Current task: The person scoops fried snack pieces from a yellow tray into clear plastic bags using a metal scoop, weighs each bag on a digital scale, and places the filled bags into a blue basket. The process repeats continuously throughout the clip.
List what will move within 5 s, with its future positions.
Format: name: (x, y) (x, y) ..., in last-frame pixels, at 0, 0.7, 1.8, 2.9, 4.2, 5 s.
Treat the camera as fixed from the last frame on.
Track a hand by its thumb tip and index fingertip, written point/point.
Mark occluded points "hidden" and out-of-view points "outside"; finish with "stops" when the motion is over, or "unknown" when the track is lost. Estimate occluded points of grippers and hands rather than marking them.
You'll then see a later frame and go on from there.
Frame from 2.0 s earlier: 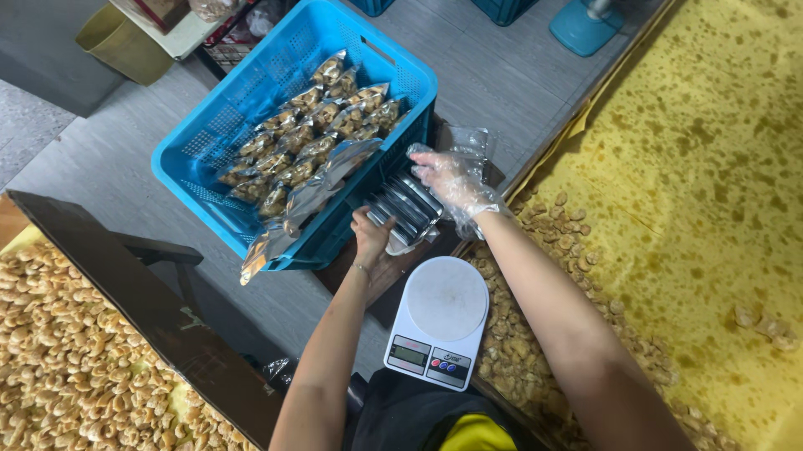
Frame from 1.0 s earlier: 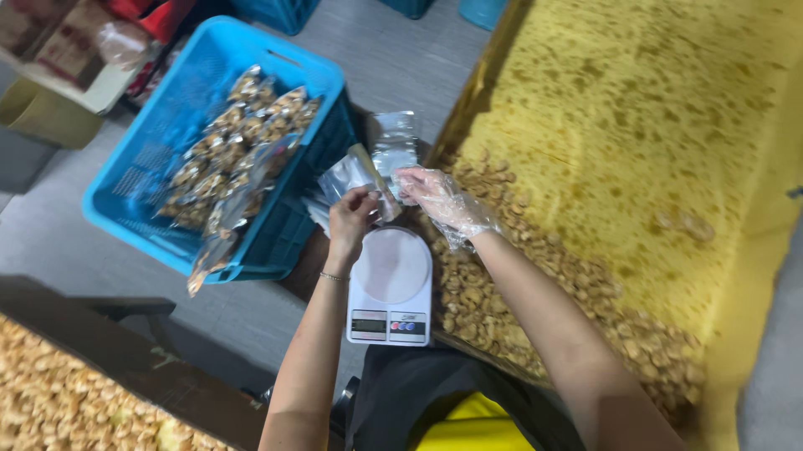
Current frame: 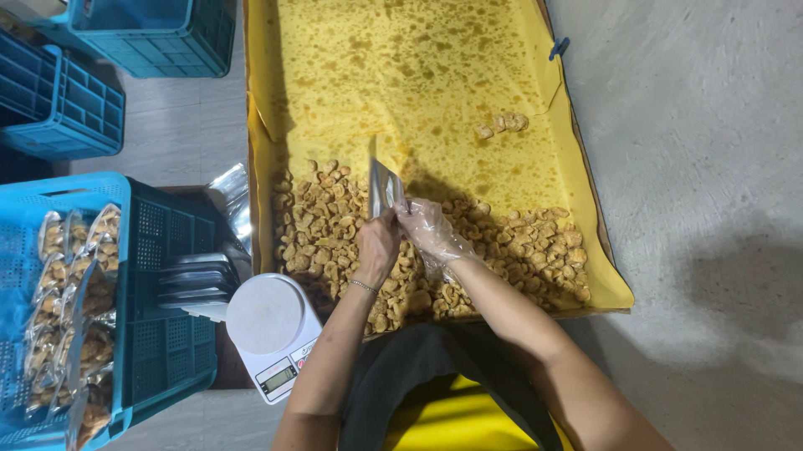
clear and silver zip pouch: (385, 188) (369, 199) (365, 203) (386, 191) (232, 179) (264, 196)
left hand: (388, 217)/(393, 219) (357, 227)/(346, 187) (314, 203)/(315, 206) (314, 196)/(321, 198) (220, 222)/(205, 174) (247, 232)/(236, 183)
right hand: (398, 207)/(400, 217) (377, 197)/(378, 208) (401, 207)/(399, 203) (429, 181)/(431, 186) (313, 207)/(308, 189) (370, 206)/(375, 192)

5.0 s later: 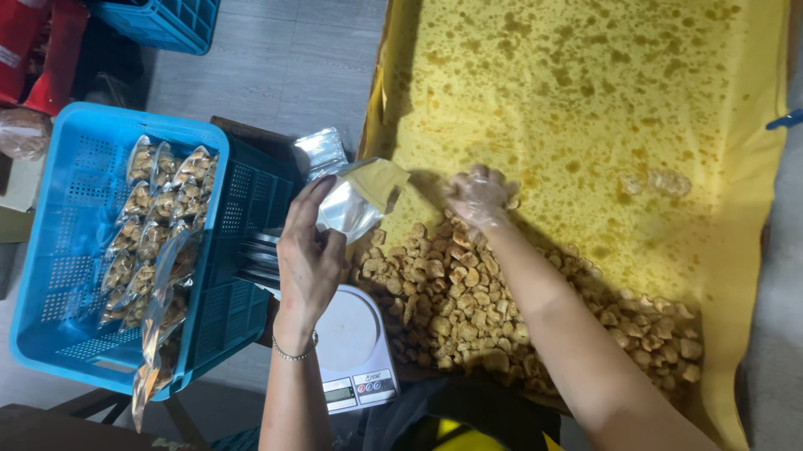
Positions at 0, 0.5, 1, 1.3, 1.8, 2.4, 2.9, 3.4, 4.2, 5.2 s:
clear and silver zip pouch: (359, 199) (370, 222) (423, 256) (480, 256) (480, 254) (414, 264) (416, 255) (476, 234) (482, 230) (400, 259)
handful of fried snack pieces: hidden (438, 254) (477, 262) (516, 246) (500, 272) hidden hidden hidden hidden hidden
handful of fried snack pieces: hidden hidden hidden hidden hidden hidden (467, 252) (559, 236) (535, 216) hidden
left hand: (331, 235)/(332, 179) (350, 252)/(351, 195) (411, 274)/(414, 229) (479, 278)/(465, 229) (488, 269)/(475, 225) (398, 282)/(399, 236) (399, 274)/(399, 227) (471, 252)/(467, 208) (484, 253)/(473, 206) (381, 273)/(390, 232)
right hand: (442, 203)/(450, 187) (441, 278)/(433, 239) (471, 277)/(467, 248) (547, 250)/(551, 203) (530, 260)/(510, 225) (470, 251)/(500, 221) (478, 262)/(473, 251) (560, 235)/(554, 201) (548, 206)/(549, 191) (512, 220)/(535, 213)

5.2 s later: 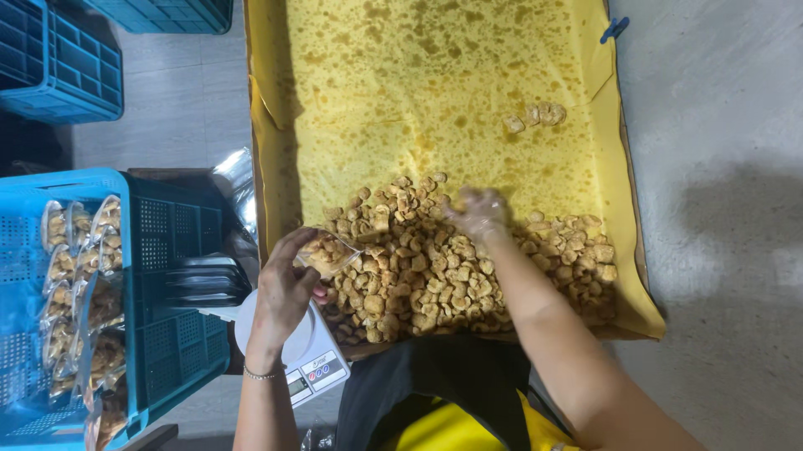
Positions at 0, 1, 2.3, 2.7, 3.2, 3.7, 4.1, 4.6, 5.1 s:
clear and silver zip pouch: (327, 254) (387, 229) (332, 255) (376, 240) (399, 251) (367, 253) (367, 252) (357, 244) (347, 275)
handful of fried snack pieces: (457, 204) (390, 226) hidden hidden hidden hidden hidden hidden hidden
handful of fried snack pieces: hidden hidden hidden hidden hidden hidden (398, 263) (354, 247) hidden
left hand: (312, 271)/(313, 231) (391, 253)/(381, 204) (317, 279)/(319, 231) (380, 255)/(369, 210) (384, 258)/(394, 222) (350, 265)/(356, 226) (349, 264)/(356, 222) (352, 255)/(354, 215) (328, 286)/(332, 248)
right hand: (446, 201)/(469, 191) (404, 214)/(396, 175) (409, 222)/(406, 223) (396, 249)/(396, 237) (413, 208)/(403, 201) (418, 250)/(413, 242) (406, 253)/(407, 262) (381, 254)/(357, 227) (411, 222)/(398, 199)

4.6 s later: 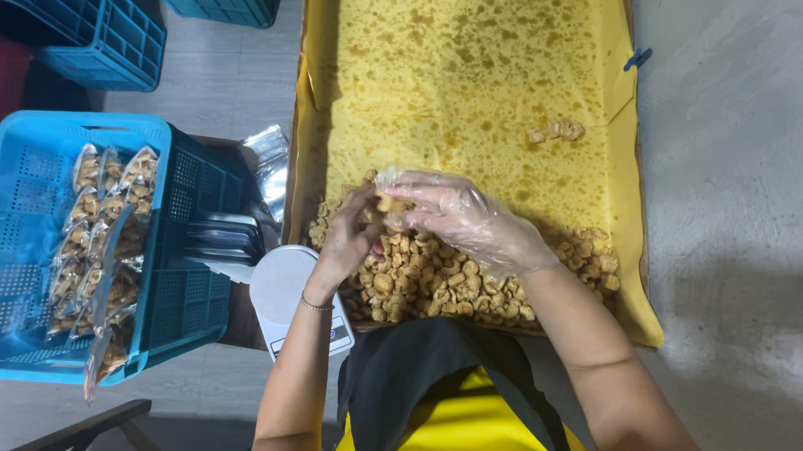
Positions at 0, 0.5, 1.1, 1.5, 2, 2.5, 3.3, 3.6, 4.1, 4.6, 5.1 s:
clear and silver zip pouch: (383, 215) (370, 241) (260, 290) (241, 296) (253, 290) (292, 205) (365, 141) (354, 149) (351, 156) (355, 148) (391, 281)
left hand: (376, 226)/(382, 190) (351, 250)/(360, 216) (238, 303)/(225, 266) (174, 313)/(179, 318) (268, 327)/(233, 271) (248, 188)/(238, 199) (331, 100)/(329, 92) (324, 132)/(334, 105) (316, 141)/(324, 144) (338, 125)/(336, 102) (384, 229)/(372, 230)
right hand: (414, 213)/(394, 188) (440, 194)/(430, 174) (370, 224)/(359, 213) (355, 237)/(346, 223) (353, 239)/(342, 227) (386, 226)/(380, 214) (416, 170)/(404, 160) (412, 174)/(400, 175) (406, 181)/(385, 185) (402, 191)/(372, 192) (402, 215)/(391, 202)

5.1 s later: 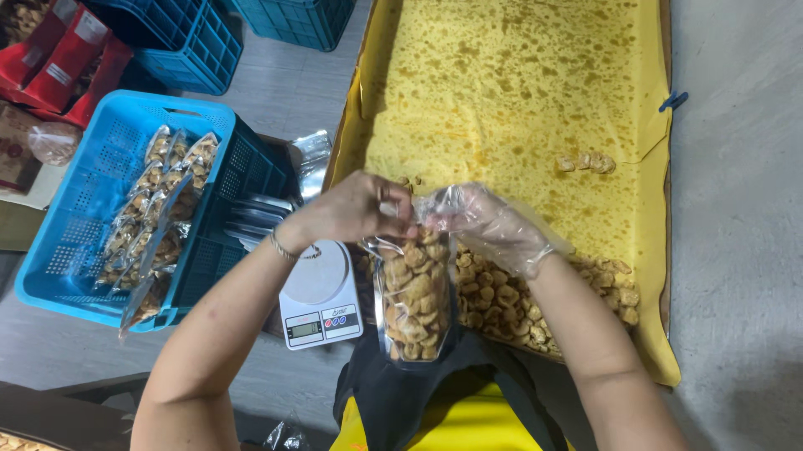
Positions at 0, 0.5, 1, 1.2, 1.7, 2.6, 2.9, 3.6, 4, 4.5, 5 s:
clear and silver zip pouch: (413, 278) (412, 287) (408, 287) (398, 288) (396, 293) (183, 177) (135, 146) (167, 164) (177, 152) stops
clear and silver zip pouch: hidden hidden hidden hidden hidden hidden hidden hidden (272, 260) (281, 269) (244, 217)
left hand: (412, 231)/(401, 231) (402, 236)/(396, 231) (397, 224)/(398, 205) (403, 218)/(394, 218) (359, 249)/(354, 250) (199, 170)/(213, 144) (160, 162)/(149, 134) (200, 188)/(182, 179) (267, 249)/(247, 259) (280, 267)/(279, 275) (253, 216)/(228, 198)
right hand: (431, 217)/(422, 206) (423, 231)/(413, 217) (422, 218)/(417, 219) (415, 221)/(412, 226) (418, 225)/(421, 241) (250, 138)/(229, 130) (186, 132)/(167, 127) (234, 157)/(216, 146) (291, 166)/(286, 158) (315, 180)/(307, 171) (358, 169)/(355, 144)

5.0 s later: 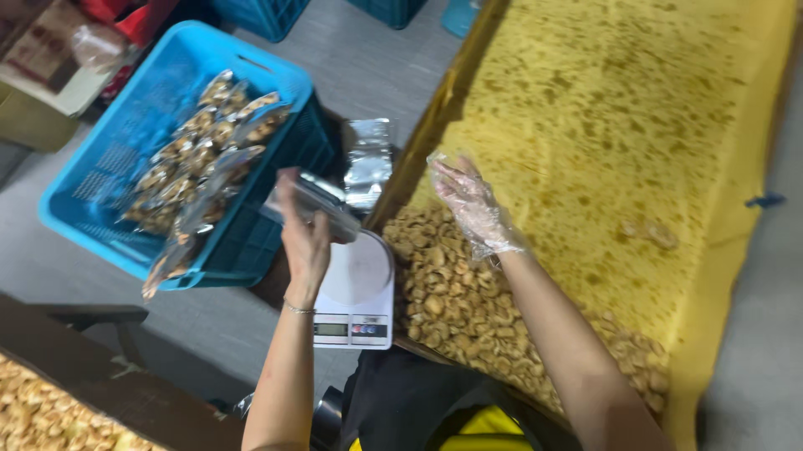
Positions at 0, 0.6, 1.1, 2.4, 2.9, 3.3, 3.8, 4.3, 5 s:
clear and silver zip pouch: (314, 210) (524, 271) (516, 265) (485, 210) (504, 219) (520, 247) (556, 259) (567, 272) (552, 274)
left hand: (323, 212)/(303, 189) (540, 268)/(518, 275) (536, 248)/(529, 260) (479, 218)/(475, 222) (492, 236)/(496, 232) (496, 254)/(517, 215) (495, 237)/(489, 203) (503, 228)/(501, 226) (497, 227)/(495, 236)
right hand: (436, 188)/(437, 160) (521, 179)/(562, 159) (518, 187)/(526, 162) (494, 218)/(486, 223) (504, 236)/(500, 244) (525, 245)/(519, 246) (557, 273)/(547, 244) (636, 329)/(609, 301) (613, 318)/(596, 305)

